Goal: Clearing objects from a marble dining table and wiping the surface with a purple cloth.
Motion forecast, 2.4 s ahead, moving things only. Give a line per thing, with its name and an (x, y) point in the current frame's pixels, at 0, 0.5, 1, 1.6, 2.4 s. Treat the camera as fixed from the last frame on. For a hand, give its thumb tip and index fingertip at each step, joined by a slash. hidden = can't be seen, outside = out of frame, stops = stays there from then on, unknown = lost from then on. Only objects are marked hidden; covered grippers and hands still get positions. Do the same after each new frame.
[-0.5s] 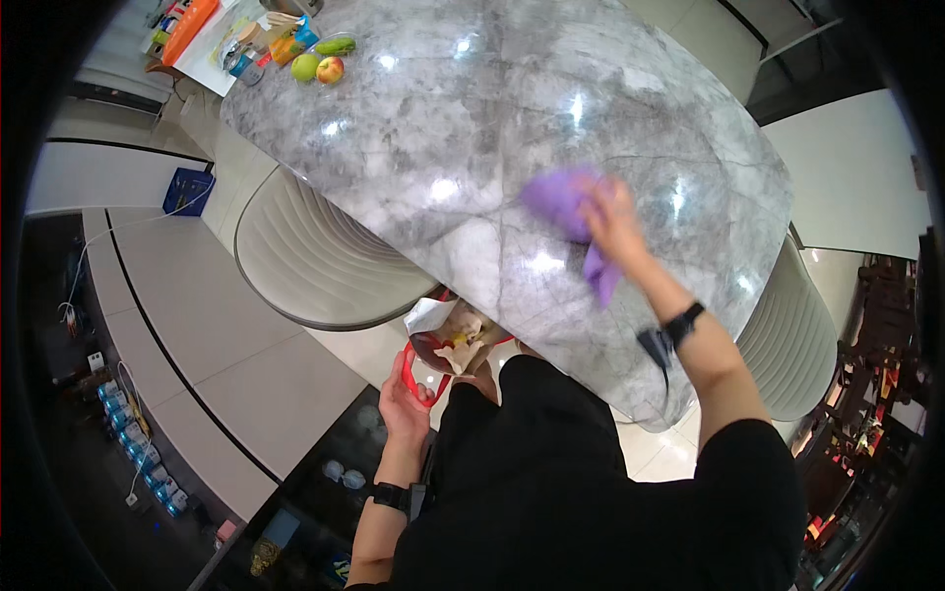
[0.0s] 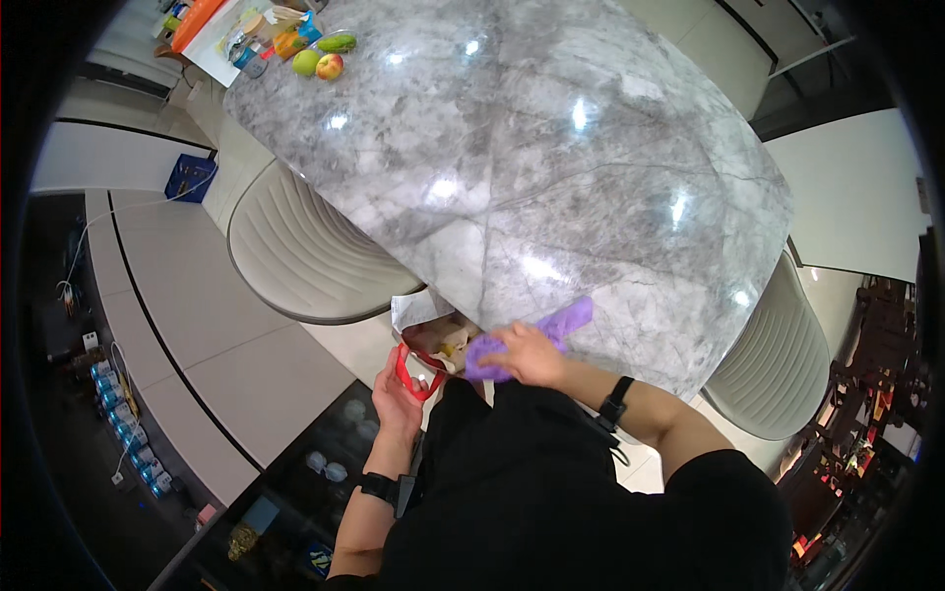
purple cloth: (509, 346) (488, 158) (353, 110) (357, 198) (590, 393)
red-handled bag of trash: (433, 338) (414, 338) (355, 352) (350, 347) (464, 453)
left hand: (389, 365)/(399, 346) (359, 372)/(371, 351) (319, 375)/(334, 362) (306, 370)/(318, 350) (431, 501)/(430, 480)
right hand: (512, 358)/(484, 355) (484, 163)/(487, 139) (354, 115)/(346, 99) (373, 196)/(355, 189) (608, 393)/(593, 390)

